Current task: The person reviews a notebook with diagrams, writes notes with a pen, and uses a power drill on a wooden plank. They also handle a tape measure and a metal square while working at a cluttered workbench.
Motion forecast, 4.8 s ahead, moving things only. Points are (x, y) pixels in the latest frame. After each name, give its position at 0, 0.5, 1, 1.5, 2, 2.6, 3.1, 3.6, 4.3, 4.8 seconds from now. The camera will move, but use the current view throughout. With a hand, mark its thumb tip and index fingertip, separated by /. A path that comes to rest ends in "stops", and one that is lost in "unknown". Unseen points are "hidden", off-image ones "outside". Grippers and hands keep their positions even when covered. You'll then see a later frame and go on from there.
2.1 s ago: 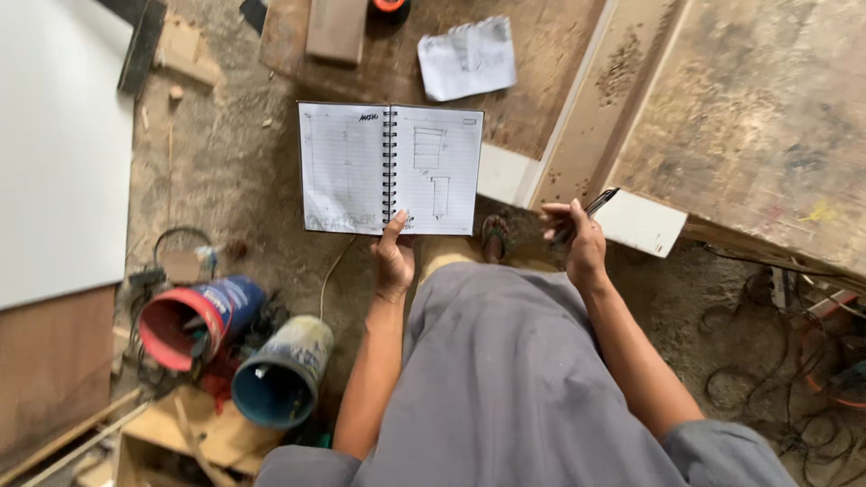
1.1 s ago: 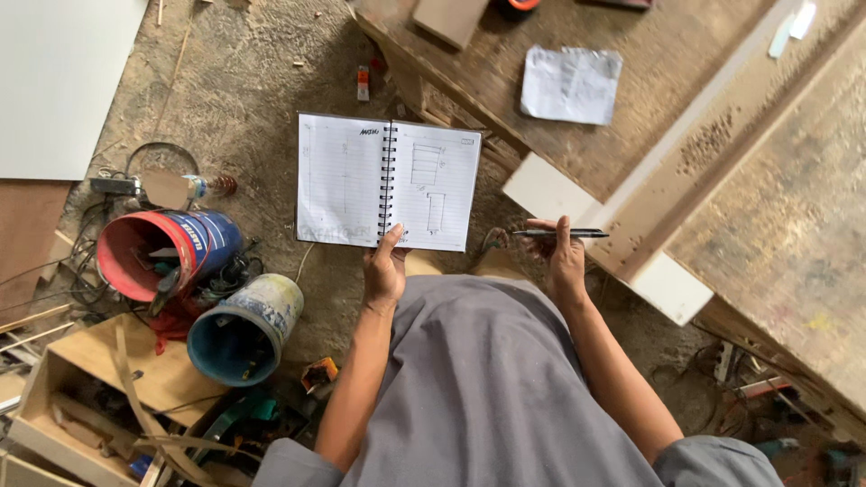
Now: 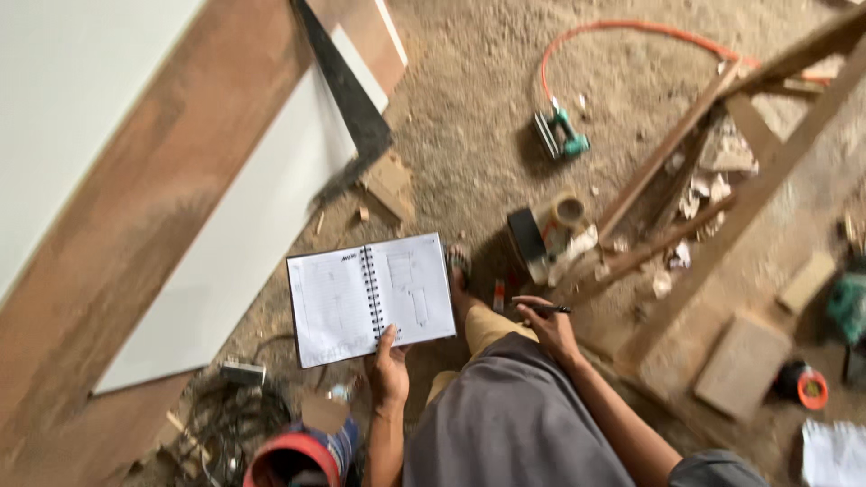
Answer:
spiral notebook with diagrams: (371, 298) (354, 72) outside outside outside outside outside outside outside outside
black pen: (541, 308) (517, 31) outside outside outside outside outside outside outside outside
left hand: (394, 326)/(386, 315) (374, 110)/(374, 105) outside outside outside outside outside outside outside outside
right hand: (518, 303)/(516, 293) (474, 19)/(475, 23) outside outside outside outside outside outside outside outside

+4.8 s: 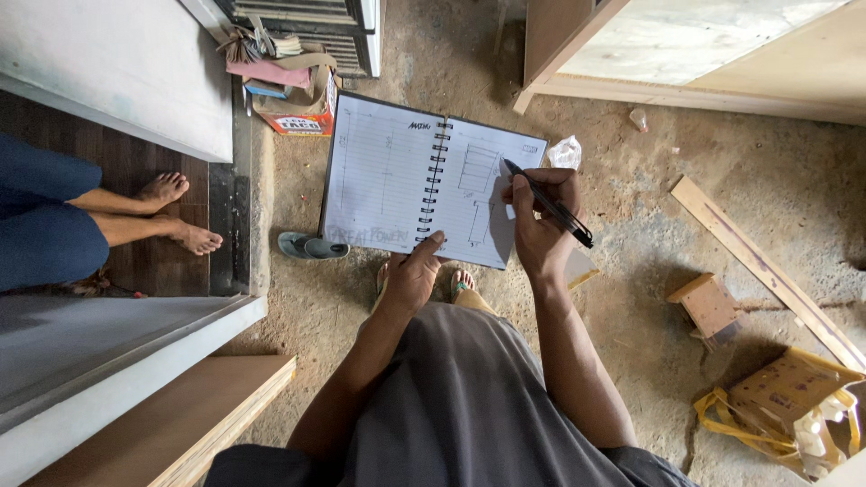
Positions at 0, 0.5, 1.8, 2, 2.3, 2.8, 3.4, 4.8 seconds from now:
spiral notebook with diagrams: (433, 180) (435, 183) (441, 198) (440, 196) (444, 201) (442, 204) (453, 211) outside
black pen: (548, 203) (552, 201) (565, 219) (572, 222) (574, 225) (572, 225) (588, 264) (471, 393)
left hand: (433, 248)/(435, 244) (436, 250)/(435, 238) (449, 254)/(446, 276) (445, 261)/(443, 281) (451, 261)/(449, 281) (450, 263)/(450, 283) (463, 269)/(460, 278) outside
right hand: (521, 178)/(525, 180) (523, 175)/(527, 176) (535, 193)/(541, 195) (543, 196)/(546, 199) (545, 199)/(549, 202) (539, 199)/(543, 204) (551, 239)/(556, 241) (451, 400)/(455, 399)

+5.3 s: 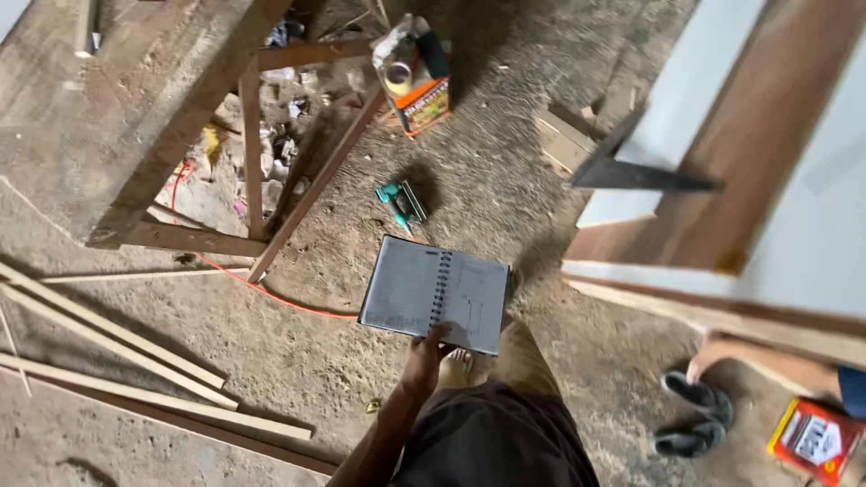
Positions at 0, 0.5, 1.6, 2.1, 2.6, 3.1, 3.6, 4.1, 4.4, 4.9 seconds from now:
spiral notebook with diagrams: (438, 295) (444, 93) outside outside outside outside stops
black pen: (630, 375) (613, 185) hidden outside outside outside outside outside outside outside
left hand: (453, 322)/(455, 321) (468, 140)/(464, 137) outside outside outside outside outside outside outside outside
right hand: (602, 430)/(605, 435) (597, 179)/(594, 184) outside outside outside outside outside outside outside outside

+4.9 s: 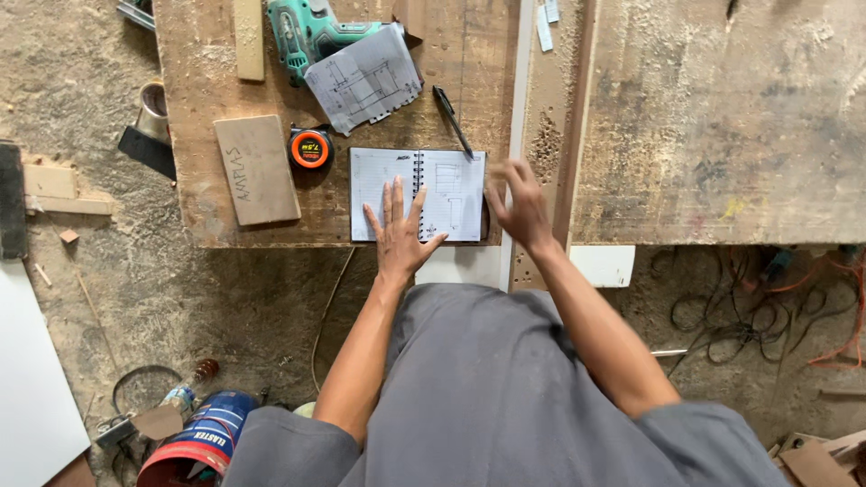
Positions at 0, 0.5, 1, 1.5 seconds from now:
left hand: (448, 236)/(424, 187) (444, 225)/(431, 174) (440, 227)/(467, 149) (443, 231)/(418, 174)
right hand: (485, 188)/(489, 172) (503, 226)/(521, 191) (501, 243)/(514, 217) (521, 240)/(532, 214)

